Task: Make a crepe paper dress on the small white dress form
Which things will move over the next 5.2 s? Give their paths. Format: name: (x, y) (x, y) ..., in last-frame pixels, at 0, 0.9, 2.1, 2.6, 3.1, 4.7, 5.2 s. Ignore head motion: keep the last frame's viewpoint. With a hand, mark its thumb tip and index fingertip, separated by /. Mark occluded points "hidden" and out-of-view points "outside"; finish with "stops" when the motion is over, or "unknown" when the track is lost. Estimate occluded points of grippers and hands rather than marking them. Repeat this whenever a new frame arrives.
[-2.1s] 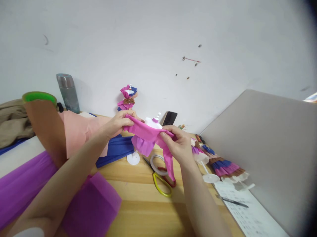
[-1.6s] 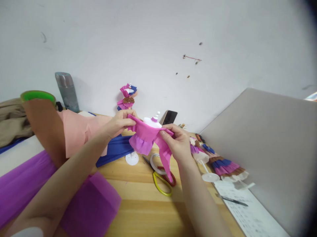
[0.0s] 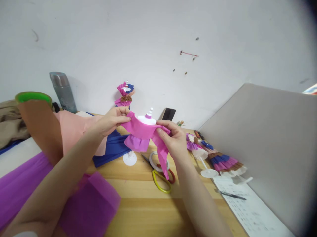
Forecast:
pink crepe paper strip: (149, 132) (142, 150) (139, 153) (142, 164) (151, 173) (147, 174) (126, 147)
left hand: (134, 121)/(131, 118) (125, 120)/(125, 118) (104, 105)/(101, 104) (97, 119)/(91, 120) (147, 150)/(138, 152) (144, 134)/(138, 143) unknown
right hand: (157, 129)/(154, 124) (151, 157)/(158, 168) (147, 153)/(154, 157) (150, 164)/(159, 167) (147, 153)/(158, 162) (143, 161)/(151, 166) (137, 164)/(140, 167)

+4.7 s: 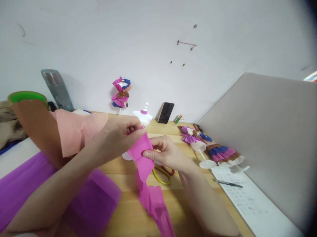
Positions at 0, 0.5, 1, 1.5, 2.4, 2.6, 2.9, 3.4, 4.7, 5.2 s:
pink crepe paper strip: (144, 168) (124, 143) (140, 167) (144, 170) (129, 148) (129, 148) (130, 146) (134, 148) (131, 143) (130, 143)
right hand: (140, 156)/(148, 160) (135, 159)/(138, 162) (139, 163)/(144, 165) (157, 169)/(149, 164) (160, 155)/(154, 119) (161, 145)/(154, 129) (170, 126)/(171, 111) (179, 123)/(179, 118) (171, 128)/(175, 136) (170, 129)/(171, 134)

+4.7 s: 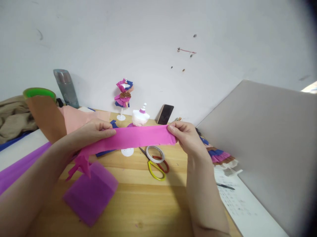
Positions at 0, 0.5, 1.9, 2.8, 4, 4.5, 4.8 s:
pink crepe paper strip: (130, 138) (129, 138) (127, 136) (126, 126) (128, 122) (130, 121) (132, 121)
right hand: (166, 126)/(169, 134) (165, 128)/(167, 132) (164, 131)/(164, 134) (163, 128)/(163, 130) (157, 123)/(156, 121) (153, 123)/(153, 120) (152, 118)/(151, 116)

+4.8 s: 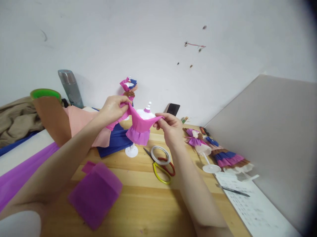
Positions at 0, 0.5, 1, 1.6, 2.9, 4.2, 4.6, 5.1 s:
pink crepe paper strip: (136, 122) (139, 124) (141, 123) (136, 125) (118, 193) (113, 195) stops
yellow and red handled scissors: (160, 167) (160, 167) (160, 167) (160, 167) (160, 167) (158, 168) (158, 163) (172, 160)
white tape roll: (160, 155) (160, 155) (160, 155) (160, 155) (160, 155) (162, 158) (158, 149) (158, 149)
left hand: (127, 106)/(132, 106) (135, 108)/(140, 110) (147, 114)/(147, 113) (124, 113)/(127, 115) (140, 182)/(137, 176) (128, 188)/(122, 188) (127, 188)/(120, 185) (127, 188)/(118, 183)
right hand: (157, 118)/(156, 116) (149, 116)/(148, 113) (148, 114)/(149, 115) (160, 118)/(159, 117) (162, 175)/(157, 172) (163, 171)/(159, 165) (165, 168)/(159, 161) (173, 156)/(167, 161)

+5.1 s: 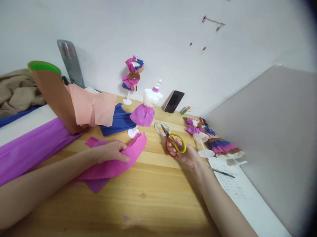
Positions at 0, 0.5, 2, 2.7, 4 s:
pink crepe paper strip: (115, 167) (113, 165) (107, 171) (108, 170) (106, 172)
yellow and red handled scissors: (172, 141) (164, 180) (142, 191) (140, 191) (136, 189)
left hand: (129, 161)/(121, 157) (132, 157)/(128, 158) (133, 159)/(133, 160) (135, 151)/(132, 157) (136, 153)/(128, 157)
right hand: (173, 138)/(167, 142) (174, 181)/(156, 176) (137, 190)/(138, 190) (138, 188)/(133, 188) (134, 183)/(132, 187)

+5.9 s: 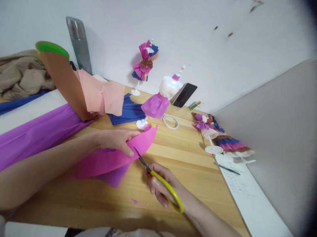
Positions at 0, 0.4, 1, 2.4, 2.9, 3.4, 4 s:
pink crepe paper strip: (116, 160) (116, 160) (113, 164) (113, 172) (112, 174) (111, 173) (106, 159)
yellow and red handled scissors: (157, 178) (160, 180) (160, 184) (160, 183) (159, 184) (156, 183) (154, 176)
left hand: (134, 157)/(147, 140) (133, 157)/(147, 141) (134, 162)/(139, 156) (137, 170)/(140, 167) (136, 172)/(138, 169) (135, 173)/(136, 170) (125, 159)/(132, 159)
right hand: (149, 176)/(147, 178) (153, 180)/(148, 181) (154, 187)/(149, 183) (157, 186)/(147, 182) (158, 191)/(147, 183) (154, 190)/(146, 184) (161, 185)/(149, 164)

